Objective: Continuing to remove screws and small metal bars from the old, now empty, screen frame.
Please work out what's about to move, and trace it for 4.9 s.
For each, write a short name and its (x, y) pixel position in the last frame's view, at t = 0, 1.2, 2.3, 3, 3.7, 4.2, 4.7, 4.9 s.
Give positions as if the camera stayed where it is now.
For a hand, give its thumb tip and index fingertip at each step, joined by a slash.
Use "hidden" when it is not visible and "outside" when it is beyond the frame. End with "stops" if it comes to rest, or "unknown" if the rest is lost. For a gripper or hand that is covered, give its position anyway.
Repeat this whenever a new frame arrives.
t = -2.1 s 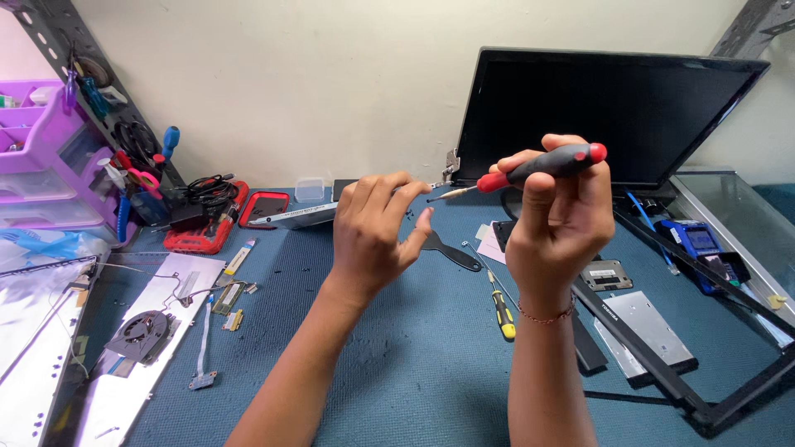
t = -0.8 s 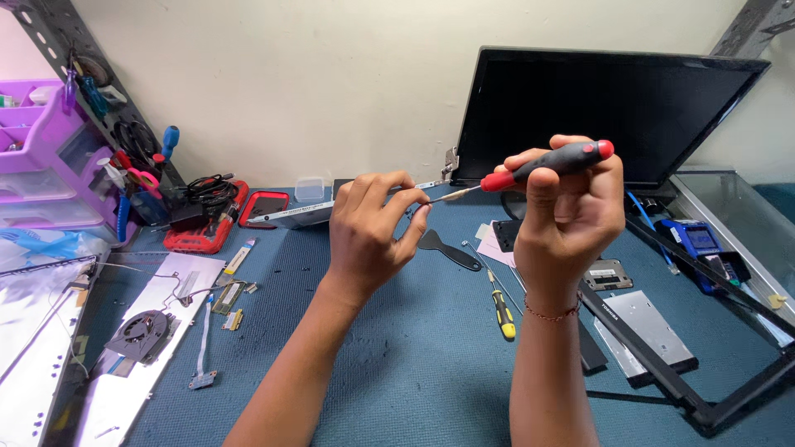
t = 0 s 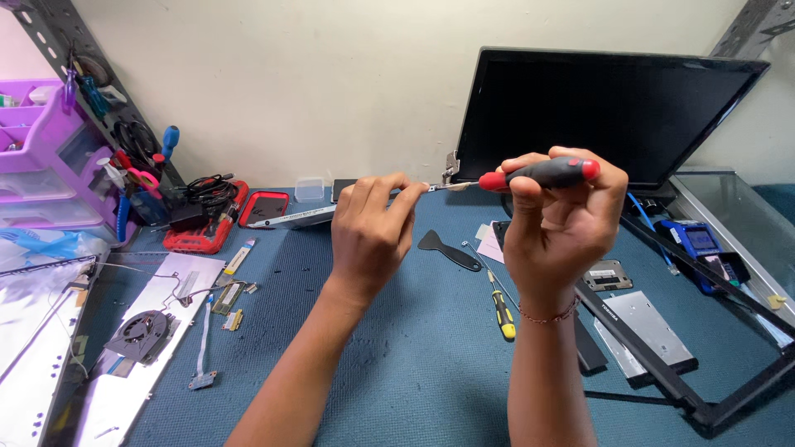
red and black screwdriver: (524, 176) (516, 180) (504, 215) (509, 199) (516, 213) (512, 205) (498, 197) (504, 216)
right hand: (524, 182)/(560, 164) (504, 186)/(545, 168) (513, 193)/(527, 213) (508, 203)/(541, 189) (538, 222)/(546, 201) (536, 209)/(541, 196) (509, 209)/(514, 170) (485, 222)/(544, 205)

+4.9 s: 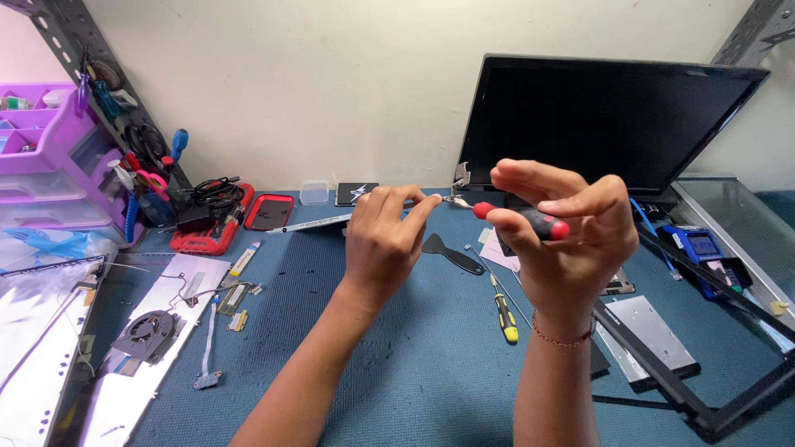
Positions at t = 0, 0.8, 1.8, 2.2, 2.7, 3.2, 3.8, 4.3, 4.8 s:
red and black screwdriver: (509, 217) (555, 182) (479, 207) (446, 212) (415, 226) (420, 227) (492, 220) (541, 216) (561, 236)
laptop LCD screen panel: (347, 220) (312, 196) (382, 181) (386, 199) (370, 205) (376, 204) (395, 202) (398, 199) (383, 199)
thin metal hinge bar: (511, 297) (511, 297) (511, 297) (511, 297) (511, 297) (511, 297) (511, 297) (536, 247) (507, 225)
left hand: (420, 200)/(434, 197) (324, 162)/(318, 160) (309, 193)/(314, 191) (323, 206)/(333, 208) (267, 159)/(271, 145) (361, 207)/(373, 194) (369, 193)/(376, 190) (373, 191)/(378, 188) (361, 192)/(363, 192)
right hand: (492, 222)/(549, 206) (517, 166)/(520, 175) (458, 183)/(451, 179) (432, 189)/(421, 189) (404, 202)/(390, 196) (406, 205)/(398, 188) (507, 279)/(515, 279) (518, 229)/(516, 223) (545, 205)/(575, 186)

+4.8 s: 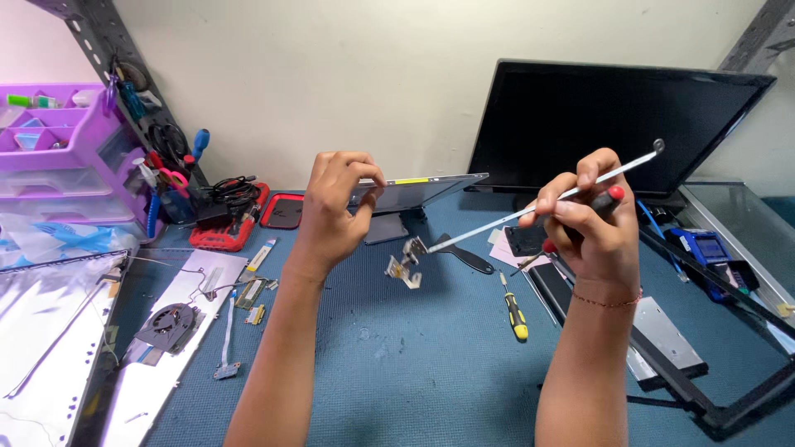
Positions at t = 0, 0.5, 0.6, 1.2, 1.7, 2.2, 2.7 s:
red and black screwdriver: (571, 231) (497, 218) (491, 218) (472, 223) (474, 218) (468, 209) (471, 206)
thin metal hinge bar: (528, 211) (448, 178) (443, 177) (417, 182) (420, 182) (410, 186) (414, 183)
left hand: (378, 188)/(382, 188) (406, 207)/(366, 161) (411, 206)/(354, 153) (390, 193)/(363, 186) (396, 191)/(389, 176) (400, 189)/(401, 176) (390, 185)/(398, 177)
right hand: (556, 202)/(585, 183) (511, 166)/(514, 166) (502, 167)/(507, 167) (461, 173)/(474, 173) (453, 174)/(469, 175) (442, 176)/(458, 176) (441, 177)/(452, 175)

